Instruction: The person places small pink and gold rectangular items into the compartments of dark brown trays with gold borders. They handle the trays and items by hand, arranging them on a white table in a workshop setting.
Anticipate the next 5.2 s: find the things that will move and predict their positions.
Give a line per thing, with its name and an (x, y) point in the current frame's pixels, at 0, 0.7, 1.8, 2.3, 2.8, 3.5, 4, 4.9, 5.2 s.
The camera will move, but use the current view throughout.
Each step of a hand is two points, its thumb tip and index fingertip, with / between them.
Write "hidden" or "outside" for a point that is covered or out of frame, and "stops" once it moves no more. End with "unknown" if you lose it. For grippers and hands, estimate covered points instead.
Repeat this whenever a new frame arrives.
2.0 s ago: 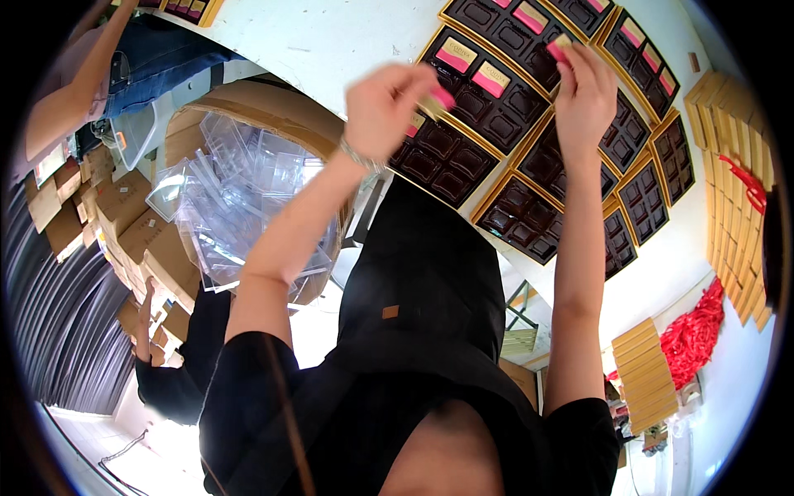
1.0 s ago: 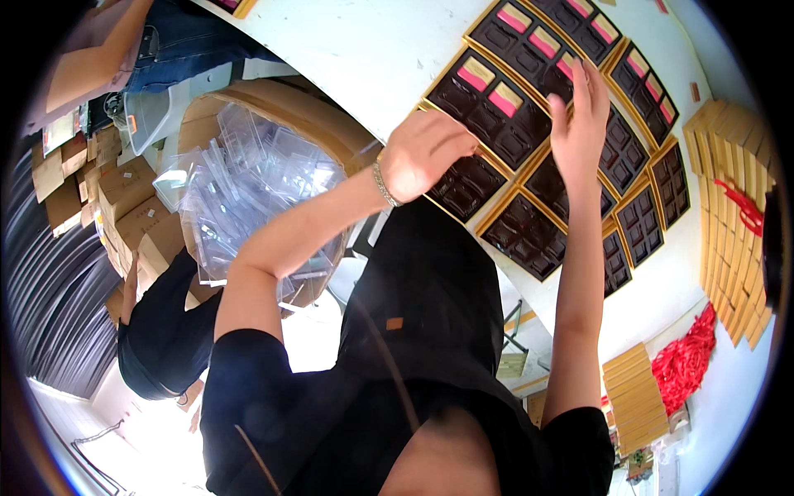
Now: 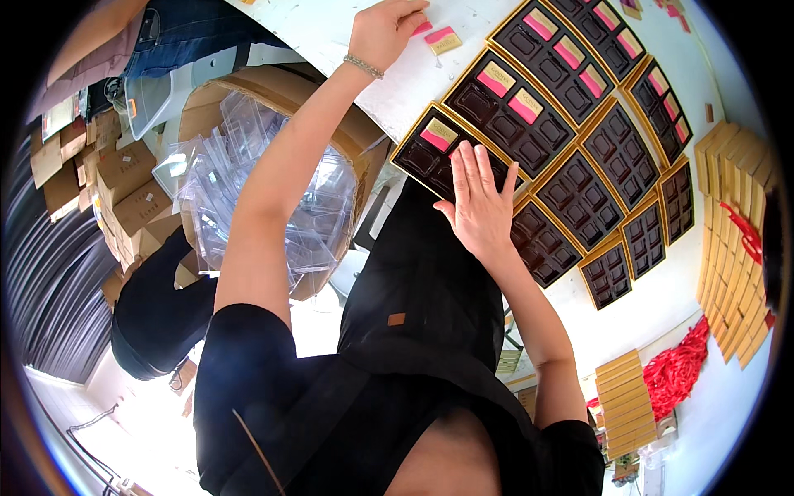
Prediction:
pink and gold packet: (504, 144) (467, 153) stops
pink and gold packet: (421, 26) (421, 30) hidden (497, 179) stops
pink and gold packet: (443, 41) (443, 41) (443, 41) (420, 17) (419, 93) (395, 36) (608, 90) hidden hidden
pink and gold packet: hidden hidden hidden outside outside (356, 0) (542, 46) hidden hidden
left hand: (419, 19)/outside (428, 47)/(435, 23) (398, 31)/outside outside (367, 2)/outside (357, 11)/outside (527, 52)/(535, 27) (592, 174)/(619, 131) outside
right hand: (437, 205)/(456, 152) (443, 207)/(477, 153) (471, 125)/(484, 99) (425, 40)/(422, 25) (442, 73)/(443, 44) (402, 43)/(396, 33) (607, 99)/(607, 89) (606, 167)/(628, 141) (608, 110)/(624, 79)

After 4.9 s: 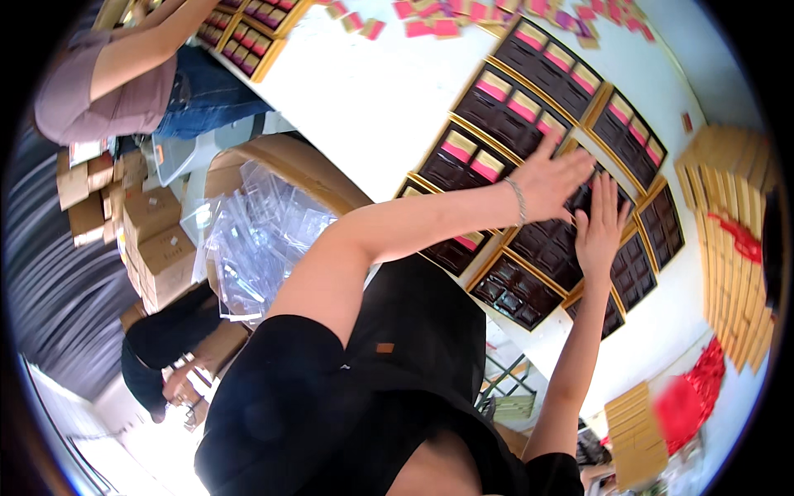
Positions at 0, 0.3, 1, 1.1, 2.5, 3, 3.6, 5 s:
pink and gold packet: hidden hidden (384, 82) (381, 86) hidden hidden (504, 272) (504, 272)
pink and gold packet: hidden hidden (410, 55) (418, 61) (540, 211) (542, 214) (544, 222) (544, 222)
left hand: (566, 216)/(588, 169) (405, 37)/(383, 11) (391, 88)/(379, 71) (387, 95)/(379, 84) (490, 299)/(510, 274) (493, 314)/(516, 273) (383, 71)/(371, 54) (536, 278)/(566, 239)
right hand: (581, 207)/(598, 177) (564, 155)/(575, 120) (415, 61)/(411, 36) (415, 51)/(433, 36) (534, 226)/(546, 208) (521, 245)/(548, 214) (443, 46)/(432, 28) (603, 216)/(619, 200)

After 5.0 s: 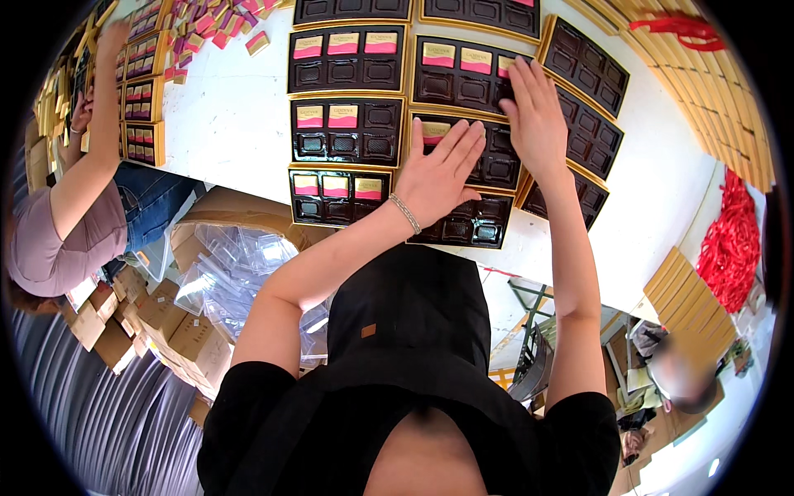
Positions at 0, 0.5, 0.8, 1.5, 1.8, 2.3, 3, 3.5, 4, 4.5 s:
pink and gold packet: (257, 43) (257, 43) (273, 54) (224, 124) (388, 107) hidden hidden (459, 211) stops
pink and gold packet: hidden hidden hidden hidden (507, 170) (498, 142) (501, 148) hidden hidden hidden
pink and gold packet: hidden hidden hidden hidden hidden hidden hidden hidden (238, 80) (233, 105)
pink and gold packet: hidden hidden hidden hidden hidden hidden hidden (266, 37) (268, 63) (275, 46)
left hand: (475, 196)/(482, 140) (393, 96)/(383, 62) (270, 64)/(276, 49) (240, 121)/(225, 111) (395, 122)/(386, 88) (462, 237)/(473, 204) (473, 261)/(478, 213) (251, 66)/(246, 59) (252, 77)/(235, 74) (238, 115)/(235, 96)
right hand: (506, 95)/(513, 69) (497, 63)/(500, 35) (251, 20)/(240, 15) (454, 54)/(461, 41) (496, 164)/(515, 153) (486, 178)/(504, 144) (498, 165)/(508, 129) (286, 31)/(276, 22) (271, 43)/(254, 48) (284, 36)/(266, 30)

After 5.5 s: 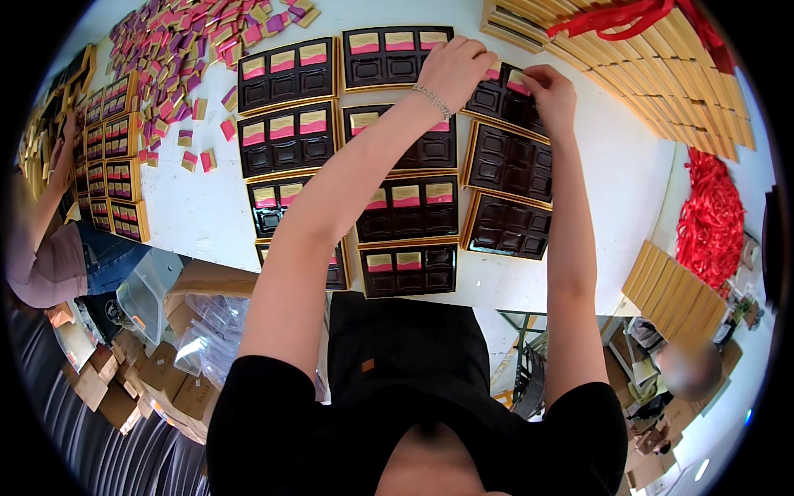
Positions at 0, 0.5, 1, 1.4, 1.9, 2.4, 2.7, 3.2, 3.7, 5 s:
pink and gold packet: (208, 160) (208, 160) (273, 137) (352, 119) (476, 108) (502, 147) (501, 147) (504, 143) hidden (468, 151)
pink and gold packet: (228, 129) (228, 129) (228, 129) (228, 129) (228, 129) (228, 129) (228, 129) (228, 129) (228, 129) (259, 109)
left hand: (484, 76)/(489, 56) (499, 120)/(498, 73) (226, 134)/(214, 115) (219, 157)/(215, 143) (471, 112)/(469, 95) (488, 163)/(498, 137) (487, 156)/(497, 132) (474, 150)/(472, 139) (211, 148)/(198, 133) (233, 155)/(226, 135)
right hand: (530, 79)/(532, 67) (497, 110)/(515, 77) outside outside (559, 91)/(564, 88) (538, 113)/(543, 90) (534, 109)/(538, 88) (507, 139)/(500, 122) (483, 171)/(498, 133) (259, 99)/(253, 95)

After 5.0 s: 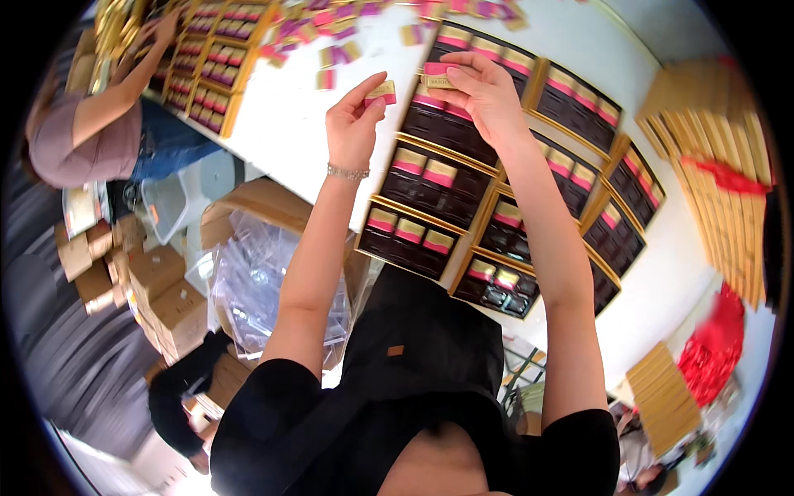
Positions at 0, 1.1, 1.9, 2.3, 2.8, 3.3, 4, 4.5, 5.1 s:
pink and gold packet: (438, 76) (625, 230) hidden hidden hidden hidden (631, 233) stops
pink and gold packet: (381, 93) hidden hidden hidden hidden hidden (619, 220) stops
pink and gold packet: hidden hidden hidden (403, 77) (385, 97) (381, 68) (580, 255) stops
pink and gold packet: hidden hidden hidden (377, 110) (364, 125) (424, 158) (522, 226) (573, 267) (586, 252)
pink and gold packet: hidden hidden hidden (343, 83) (343, 83) (357, 80) (506, 193) (587, 285) (615, 284)
left hand: (386, 104)/(384, 80) (598, 259)/(619, 222) (409, 38)/(424, 10) (354, 123)/(356, 98) (338, 126)/(330, 105) (360, 88)/(349, 65) (526, 245)/(541, 216) (585, 277)/(584, 268) (592, 267)/(590, 259)
right hand: (450, 69)/(441, 60) (607, 253)/(629, 232) (431, 19)/outside (406, 84)/(395, 65) (393, 101)/(377, 87) (388, 80)/(386, 59) (580, 265)/(583, 253) (587, 285)/(595, 267) (615, 283)/(620, 274)

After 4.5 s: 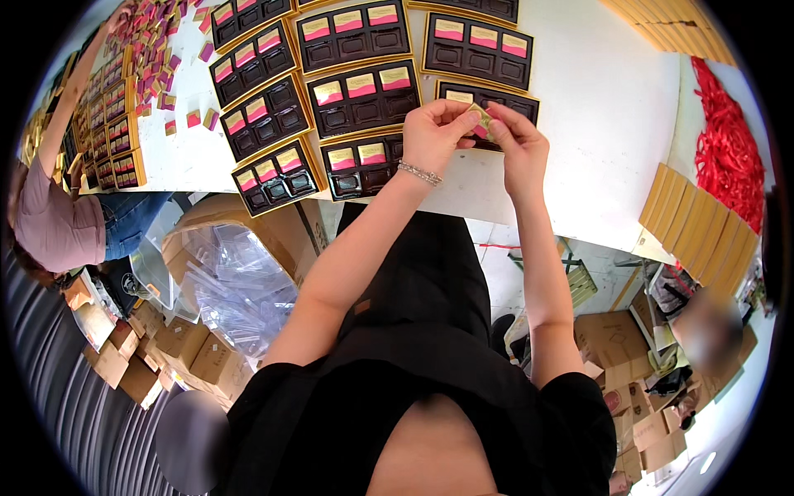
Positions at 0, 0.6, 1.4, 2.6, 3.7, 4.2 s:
pink and gold packet: (479, 122) (493, 103) (506, 108) (492, 111) hidden hidden
pink and gold packet: (485, 122) (542, 118) (540, 116) (522, 120) (521, 114) hidden
pink and gold packet: (193, 118) (193, 118) (201, 120) (409, 156) hidden (409, 154)
left hand: (474, 113)/(473, 107) (493, 106)/(483, 99) (209, 120)/(202, 108) (412, 166)/(407, 145) (436, 195)/(424, 143) (313, 139)/(282, 112)
right hand: (486, 123)/(487, 100) (543, 116)/(543, 105) (547, 112)/(552, 103) (472, 145)/(490, 108) (462, 144)/(481, 103) (444, 118)/(447, 83)

